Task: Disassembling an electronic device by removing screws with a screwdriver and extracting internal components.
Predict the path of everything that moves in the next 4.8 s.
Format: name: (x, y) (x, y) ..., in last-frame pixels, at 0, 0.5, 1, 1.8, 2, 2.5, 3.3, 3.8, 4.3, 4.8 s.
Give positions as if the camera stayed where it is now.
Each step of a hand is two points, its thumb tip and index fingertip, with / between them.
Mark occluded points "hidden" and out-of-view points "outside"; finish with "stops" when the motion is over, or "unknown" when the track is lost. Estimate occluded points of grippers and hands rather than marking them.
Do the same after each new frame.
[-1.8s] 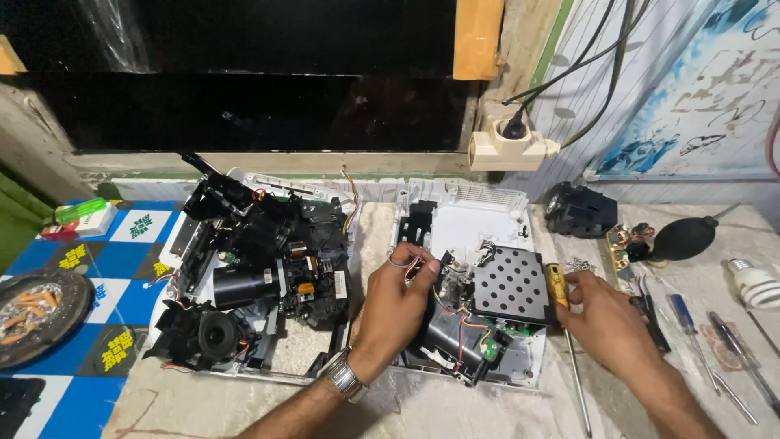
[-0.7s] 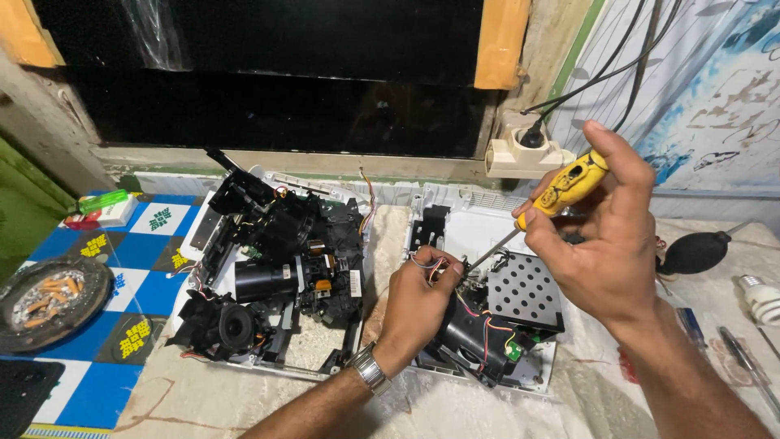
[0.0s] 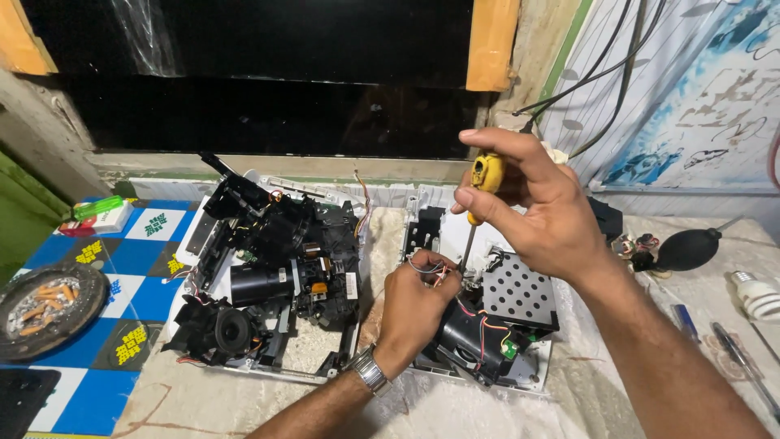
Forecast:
yellow-handled screwdriver: (479, 205) (495, 196) (478, 191) (488, 180) (490, 179) (501, 166) (535, 191) (539, 197) (546, 194) (544, 209)
black plastic housing with wires and small green board: (470, 333) (473, 336) (474, 337) (479, 341) (478, 340) (454, 334) stops
left hand: (456, 278)/(455, 274) (456, 278)/(459, 274) (459, 277)/(461, 276) (472, 282)/(471, 271) (472, 282)/(473, 270) (477, 287)/(480, 274) stops
right hand: (462, 198)/(467, 139) (499, 177)/(510, 143) (482, 148)/(480, 145) (472, 132)/(458, 121) (473, 126)/(461, 118) (489, 104)/(485, 97) (547, 153)/(544, 146) (578, 150)/(548, 161) (590, 143)/(569, 176) (569, 152)/(553, 164)

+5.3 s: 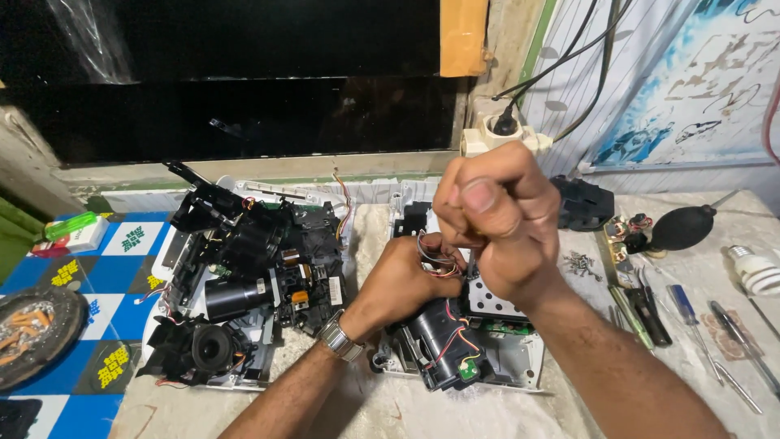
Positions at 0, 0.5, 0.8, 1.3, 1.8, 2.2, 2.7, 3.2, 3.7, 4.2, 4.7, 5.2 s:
yellow-handled screwdriver: (473, 256) (510, 208) (528, 200) (512, 217) (507, 214) (513, 220) (509, 218) (510, 213) (495, 217) (508, 216) (486, 216) (487, 215)
right hand: (470, 188)/(466, 201) (527, 155)/(522, 167) (578, 152)/(565, 181) (546, 145)/(529, 183) (517, 198)/(523, 192) (493, 176)/(551, 180) (464, 178)/(544, 208) (470, 199)/(538, 172) (468, 189)/(483, 171) (513, 179)/(534, 147) (496, 172)/(488, 134) (505, 163)/(472, 111)

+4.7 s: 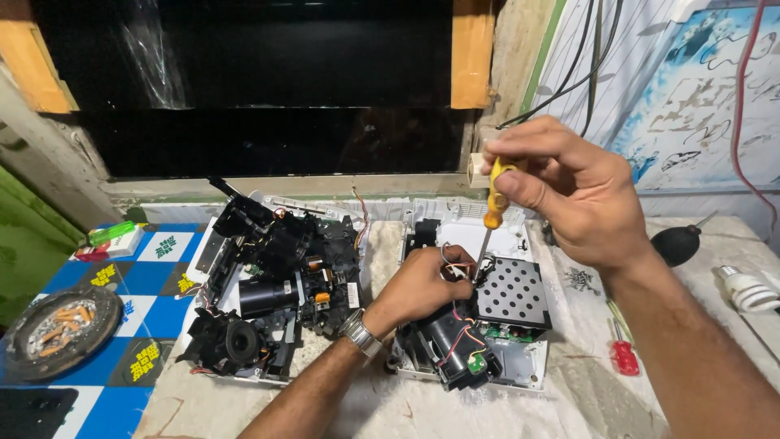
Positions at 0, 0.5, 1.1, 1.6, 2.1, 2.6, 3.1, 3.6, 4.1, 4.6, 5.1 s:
yellow-handled screwdriver: (494, 215) (493, 213) (539, 268) (558, 277) (691, 301) (607, 248) (561, 314) (566, 301) stops
black plastic housing with wires and small green board: (452, 343) (451, 342) (449, 346) (449, 345) (450, 345) (450, 347) (453, 343) (437, 318) (439, 316) (439, 314) (445, 319)
left hand: (469, 291)/(475, 275) (471, 289)/(474, 283) (475, 280)/(480, 267) (478, 273)/(484, 264) (474, 270)/(475, 267) (472, 272)/(470, 267) (465, 268)/(467, 262) (443, 246)/(447, 240) (440, 240)/(444, 234) (438, 239)/(442, 235) (448, 247)/(449, 243)
right hand: (501, 181)/(495, 150) (509, 172)/(482, 133) (490, 287)/(490, 276) (490, 278)/(483, 281) (595, 283)/(595, 285) (590, 253)/(588, 239) (545, 279)/(543, 258) (501, 259)/(499, 253) (456, 279)/(460, 274) (455, 274)/(457, 271) (457, 272)/(457, 272)

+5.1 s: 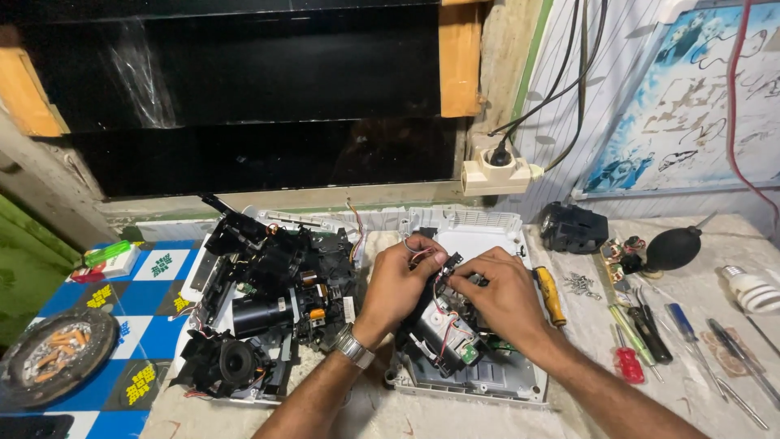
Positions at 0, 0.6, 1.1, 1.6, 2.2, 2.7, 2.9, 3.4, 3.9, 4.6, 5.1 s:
black plastic housing with wires and small green board: (442, 329) (442, 335) (447, 339) (442, 333) (448, 337) (445, 334) (428, 321) (431, 287) (449, 255) (492, 225) (493, 221)
left hand: (444, 255)/(445, 251) (445, 258)/(446, 256) (447, 263)/(449, 261) (451, 265)/(454, 265) (451, 270)/(454, 269) (443, 267)/(446, 269) (428, 248)/(432, 250) (392, 218)/(395, 222) (424, 227)/(406, 193) (451, 260)/(463, 249) (478, 272)/(480, 243)
right hand: (454, 280)/(454, 280) (453, 280)/(449, 271) (456, 272)/(459, 274) (458, 293)/(461, 282) (467, 287)/(460, 284) (484, 296)/(465, 290) (487, 291)/(473, 286) (448, 348)/(461, 251) (476, 298)/(480, 228) (526, 263)/(514, 203) (534, 256)/(518, 223)

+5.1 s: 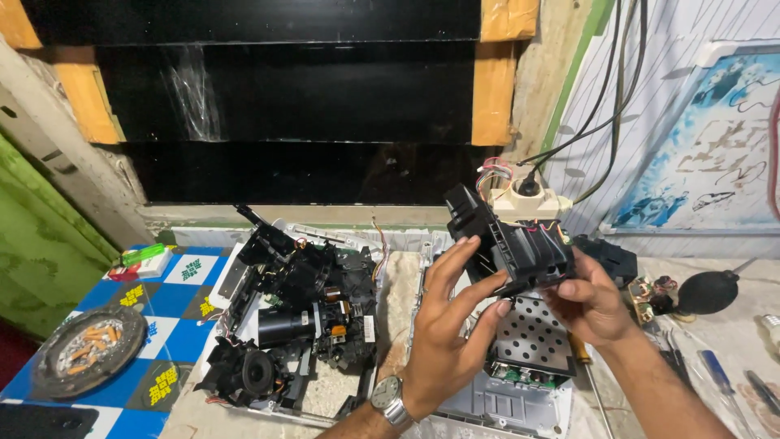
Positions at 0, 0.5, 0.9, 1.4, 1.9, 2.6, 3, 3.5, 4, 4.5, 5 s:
black plastic housing with wires and small green board: (518, 251) (470, 253) (465, 256) (463, 258) (458, 256) (477, 238) (468, 243) (352, 231) (215, 369) (199, 436) (202, 430)
left hand: (502, 301)/(506, 273) (451, 260)/(452, 244) (430, 255)/(444, 242) (431, 256)/(443, 242) (434, 257)/(438, 237) (446, 260)/(434, 227) (462, 253)/(423, 208) (342, 238)/(315, 194) (259, 403)/(144, 378) outside (253, 434)/(167, 438)
right hand: (558, 289)/(542, 255) (493, 294)/(498, 253) (478, 303)/(497, 258) (479, 305)/(495, 259) (481, 303)/(489, 270) (490, 292)/(526, 235) (484, 303)/(507, 240) (490, 297)/(486, 260) (485, 303)/(479, 278) (486, 307)/(477, 290) (486, 307)/(479, 295)

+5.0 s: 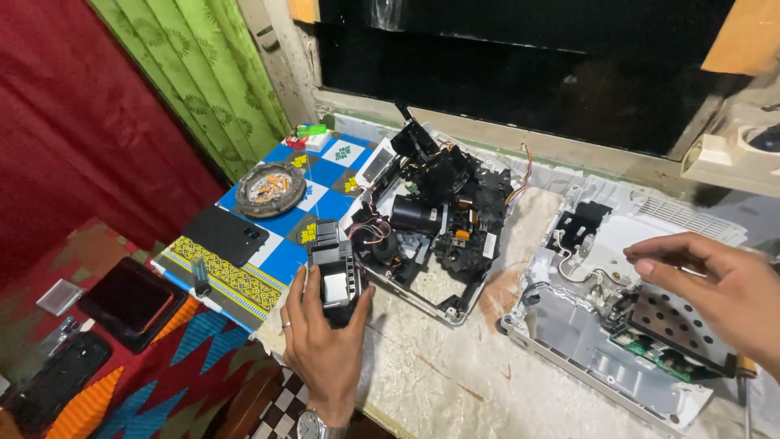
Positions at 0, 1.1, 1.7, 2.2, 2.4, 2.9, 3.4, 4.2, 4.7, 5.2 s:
yellow-handled screwdriver: (743, 371) (743, 371) (763, 337) outside outside (645, 137) (620, 149) (620, 161) (606, 112) (655, 126)
left hand: (372, 292)/(315, 268) (576, 315)/(603, 303) (554, 311)/(599, 283) (565, 288)/(597, 270) (596, 280)/(623, 262) (629, 270)/(634, 265) (623, 274)/(632, 274) (614, 285)/(628, 273) (647, 264)/(651, 257) (658, 266)/(660, 260)
right hand: (638, 266)/(631, 252) (744, 302)/(739, 302) (746, 362)/(749, 333) outside outside (684, 220)/(750, 146) (675, 231)/(736, 160) (688, 230)/(666, 235) (705, 186)/(696, 159) (658, 233)/(692, 159)

